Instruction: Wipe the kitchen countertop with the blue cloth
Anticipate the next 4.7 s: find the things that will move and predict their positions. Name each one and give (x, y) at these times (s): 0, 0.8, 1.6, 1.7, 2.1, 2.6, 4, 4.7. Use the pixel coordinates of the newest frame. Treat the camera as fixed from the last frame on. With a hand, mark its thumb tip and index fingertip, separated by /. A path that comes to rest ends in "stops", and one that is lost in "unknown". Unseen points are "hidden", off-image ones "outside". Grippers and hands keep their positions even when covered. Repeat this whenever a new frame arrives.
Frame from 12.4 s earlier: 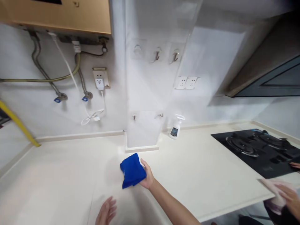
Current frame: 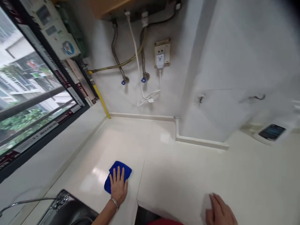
blue cloth: (118, 176) (165, 171) (164, 140) (164, 137) (166, 129) (166, 124) (209, 199) (222, 172)
left hand: (124, 179)/(123, 168) (181, 179)/(176, 164) (173, 145)/(173, 135) (173, 142)/(173, 132) (173, 134)/(176, 126) (173, 127)/(175, 121) outside/(239, 212) (239, 192)/(249, 179)
right hand: (210, 209)/(212, 193) (267, 220)/(273, 209) (266, 221)/(272, 209) (266, 221)/(272, 209) (264, 220)/(272, 208) (263, 219)/(271, 207) (274, 222)/(275, 209) outside/(282, 210)

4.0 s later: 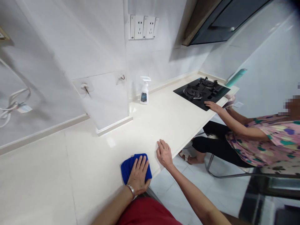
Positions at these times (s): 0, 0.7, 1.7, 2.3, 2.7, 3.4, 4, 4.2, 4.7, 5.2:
blue cloth: (136, 169) (136, 141) (100, 144) outside outside outside (105, 212) (120, 189) (142, 167) (142, 169)
left hand: (149, 180)/(149, 161) (146, 147)/(146, 135) (111, 145)/(111, 136) outside outside outside (122, 213)/(120, 192) (135, 196)/(134, 175) (156, 175)/(155, 158) (153, 176)/(154, 160)

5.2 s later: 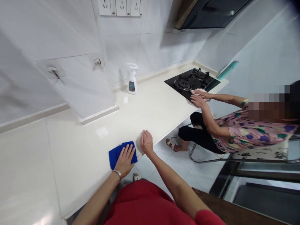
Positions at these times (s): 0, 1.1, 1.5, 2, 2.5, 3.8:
blue cloth: (123, 156) (117, 158) (133, 145) (130, 144) (84, 176) (105, 136)
left hand: (133, 162)/(134, 148) (129, 163)/(130, 148) (144, 152)/(143, 138) (140, 152)/(141, 138) (96, 178)/(96, 162) (116, 138)/(114, 128)

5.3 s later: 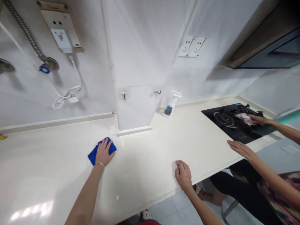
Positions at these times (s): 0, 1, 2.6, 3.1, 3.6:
blue cloth: (102, 151) outside hidden hidden (47, 193)
left hand: (113, 151)/(111, 141) outside unknown

